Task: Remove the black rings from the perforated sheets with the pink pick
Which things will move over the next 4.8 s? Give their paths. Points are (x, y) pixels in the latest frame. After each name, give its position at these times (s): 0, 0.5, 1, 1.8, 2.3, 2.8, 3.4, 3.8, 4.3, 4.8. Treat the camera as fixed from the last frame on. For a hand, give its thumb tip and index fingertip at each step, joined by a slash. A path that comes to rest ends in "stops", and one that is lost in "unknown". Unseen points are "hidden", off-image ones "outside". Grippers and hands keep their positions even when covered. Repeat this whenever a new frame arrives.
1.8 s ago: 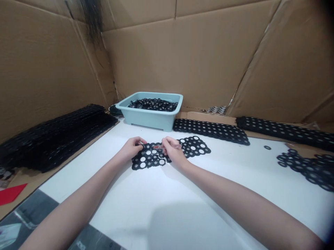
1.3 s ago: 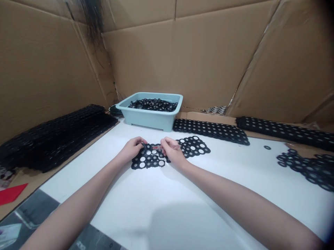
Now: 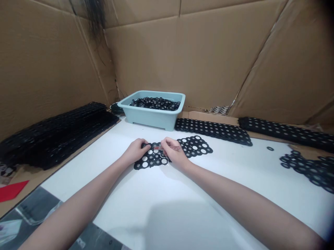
black perforated ring sheet: (160, 155) (160, 155) (159, 155) (160, 154) (160, 153) (160, 153) (174, 143) (160, 152) (163, 137) (163, 137)
left hand: (150, 145)/(149, 147) (150, 145)/(149, 147) (150, 145)/(149, 147) (149, 144)/(149, 147) (149, 145)/(149, 149) (149, 144)/(148, 148) (152, 146)/(152, 151) (149, 146)/(148, 143) (144, 137)/(143, 132) (149, 141)/(146, 141)

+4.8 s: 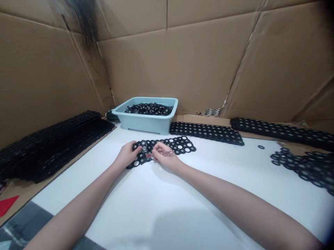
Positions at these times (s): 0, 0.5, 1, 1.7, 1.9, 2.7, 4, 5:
left hand: (144, 146)/(141, 147) (141, 142)/(140, 145) (137, 139)/(140, 147) (140, 140)/(141, 147) (142, 142)/(140, 148) (138, 139)/(141, 150) stops

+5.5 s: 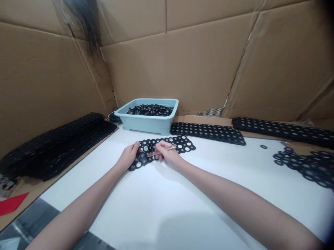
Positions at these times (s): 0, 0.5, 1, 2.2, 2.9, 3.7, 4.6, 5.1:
right hand: (156, 144)/(157, 152) (153, 147)/(156, 153) (152, 150)/(155, 155) (152, 150)/(155, 155) (152, 152)/(155, 156) stops

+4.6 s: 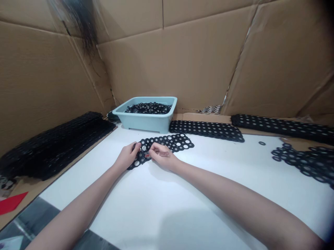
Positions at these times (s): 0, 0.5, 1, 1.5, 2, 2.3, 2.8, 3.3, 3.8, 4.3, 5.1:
pink pick: (158, 155) (157, 155) (156, 155) (158, 151) (160, 147) (159, 150) (155, 154) (157, 152) (153, 157) stops
left hand: (141, 143)/(141, 151) (141, 144)/(141, 151) (138, 141)/(139, 150) (142, 155)/(144, 147) (140, 154)/(142, 146) (139, 154)/(141, 146) (138, 156)/(138, 150) (139, 152)/(138, 147) (138, 153)/(136, 147) (137, 151)/(134, 147) (136, 150)/(133, 146)
right hand: (150, 151)/(153, 155) (150, 151)/(153, 155) (150, 151)/(152, 155) (151, 146)/(154, 151) (154, 141)/(156, 148) (152, 145)/(154, 151) (149, 151)/(150, 155) (150, 148)/(152, 152) (148, 154)/(148, 155) (147, 153)/(151, 158) (147, 154)/(150, 158)

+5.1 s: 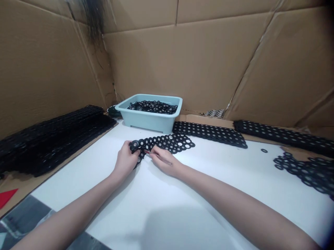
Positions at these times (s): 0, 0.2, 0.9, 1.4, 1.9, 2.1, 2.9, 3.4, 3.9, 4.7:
black perforated ring sheet: (158, 142) (158, 142) (160, 143) (161, 143) (163, 148) stops
pink pick: (159, 158) (160, 155) (172, 156) (170, 155) (172, 162) (171, 162) (170, 161) (170, 162) (169, 165) (167, 167)
left hand: (140, 150)/(136, 145) (142, 149)/(139, 144) (149, 154)/(150, 147) (148, 154)/(149, 148) (148, 157)/(150, 151) (148, 157)/(150, 151) (149, 156)/(149, 153) stops
right hand: (152, 155)/(155, 160) (153, 153)/(155, 158) (158, 150)/(163, 160) (156, 151)/(160, 160) (156, 156)/(162, 164) (155, 155)/(162, 164) (155, 156)/(161, 164) (155, 157)/(160, 165) (154, 160)/(160, 166) (153, 162)/(159, 167)

